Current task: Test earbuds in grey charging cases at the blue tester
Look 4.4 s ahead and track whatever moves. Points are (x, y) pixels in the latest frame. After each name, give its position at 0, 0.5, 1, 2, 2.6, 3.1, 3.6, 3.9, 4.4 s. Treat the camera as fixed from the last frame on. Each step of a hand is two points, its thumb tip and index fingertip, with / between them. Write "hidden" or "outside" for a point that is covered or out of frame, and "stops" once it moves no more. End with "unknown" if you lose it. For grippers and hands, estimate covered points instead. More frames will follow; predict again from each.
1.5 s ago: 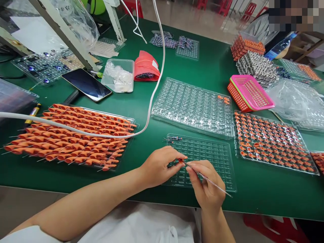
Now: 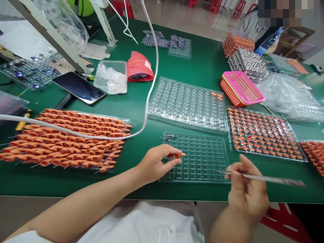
metal tweezers: (261, 178) (233, 160) stops
orange earbud shell: (177, 155) (176, 157) (175, 160) (179, 157) (167, 172) hidden hidden hidden hidden
left hand: (178, 160)/(181, 155) (180, 161)/(183, 156) (179, 165)/(184, 159) (172, 157)/(172, 159) (169, 175)/(169, 172) (104, 154)/(111, 144) (101, 151)/(106, 147) (100, 153)/(105, 147) (102, 150)/(104, 144)
right hand: (232, 171)/(240, 158) (232, 166)/(232, 161) (185, 162)/(183, 160) (185, 161)/(186, 161) (174, 173)/(173, 171) (172, 179)/(168, 175) (173, 177)/(168, 176) stops

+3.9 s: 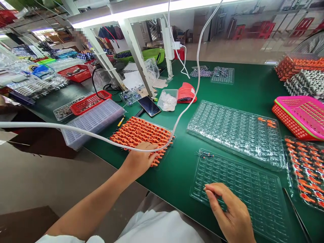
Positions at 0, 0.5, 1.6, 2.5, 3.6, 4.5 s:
orange earbud shell: (262, 119) (262, 119) (264, 120) hidden (207, 173) (205, 170)
small wired earbud component: hidden hidden hidden (220, 163) (219, 186) (219, 180)
left hand: (156, 152)/(159, 148) (158, 150)/(159, 146) (269, 120)/(263, 117) (207, 177)/(212, 178) (207, 172)/(210, 171) (221, 179)/(214, 182)

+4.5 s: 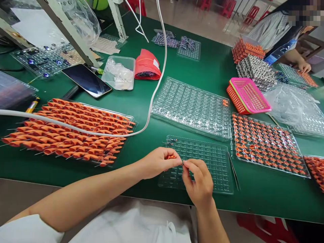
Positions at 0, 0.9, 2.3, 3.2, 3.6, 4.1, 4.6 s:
orange earbud shell: (169, 157) (173, 159) (174, 165) (176, 156) (178, 158) stops
small wired earbud component: (182, 163) (185, 167) (187, 169) (191, 167) (190, 163) (189, 161) (188, 161)
left hand: (184, 162)/(178, 166) (180, 167)/(183, 159) (177, 164)/(178, 169) (176, 157)/(187, 152) (179, 160)/(188, 155) stops
right hand: (186, 168)/(184, 164) (189, 167)/(187, 168) (191, 167)/(188, 168) (195, 165)/(194, 165) (194, 167)/(193, 166) stops

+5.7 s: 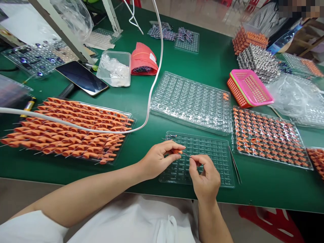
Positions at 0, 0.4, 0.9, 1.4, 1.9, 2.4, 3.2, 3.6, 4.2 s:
orange earbud shell: (178, 152) (179, 153) (181, 155) (181, 156) (185, 157) stops
left hand: (179, 155)/(185, 150) (178, 155)/(184, 153) (180, 157)/(186, 156) (182, 160)/(185, 153) (182, 159)/(185, 156) (182, 159)/(186, 157) stops
right hand: (193, 161)/(192, 160) (191, 161)/(189, 159) (188, 161)/(185, 157) (189, 160)/(186, 159) (190, 163)/(190, 159) (189, 163)/(188, 160) (188, 164)/(186, 162) (189, 164)/(188, 158) (189, 164)/(187, 162)

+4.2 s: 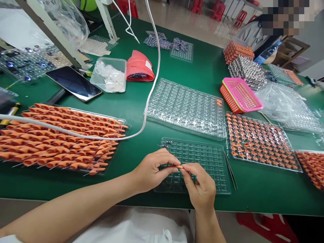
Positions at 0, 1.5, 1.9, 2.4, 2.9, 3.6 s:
orange earbud shell: (180, 167) (180, 168) (126, 171) hidden hidden hidden
left hand: (178, 169)/(182, 167) (178, 174)/(179, 166) (122, 175)/(127, 171) (86, 163)/(90, 161) (85, 162)/(90, 160) (86, 161)/(89, 161)
right hand: (185, 172)/(183, 169) (187, 171)/(186, 173) (178, 181)/(178, 172) (179, 180)/(178, 174) stops

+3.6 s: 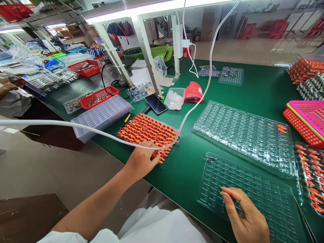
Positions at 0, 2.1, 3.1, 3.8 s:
orange earbud shell: (282, 131) (285, 128) (213, 182) (204, 175)
small wired earbud component: hidden hidden (213, 163) (221, 174)
left hand: (158, 152)/(159, 152) (289, 130)/(283, 127) (209, 181)/(214, 184) (204, 174)/(210, 177)
right hand: (228, 197)/(224, 192) (248, 214)/(238, 207) (218, 167)/(215, 168) (228, 175)/(225, 175)

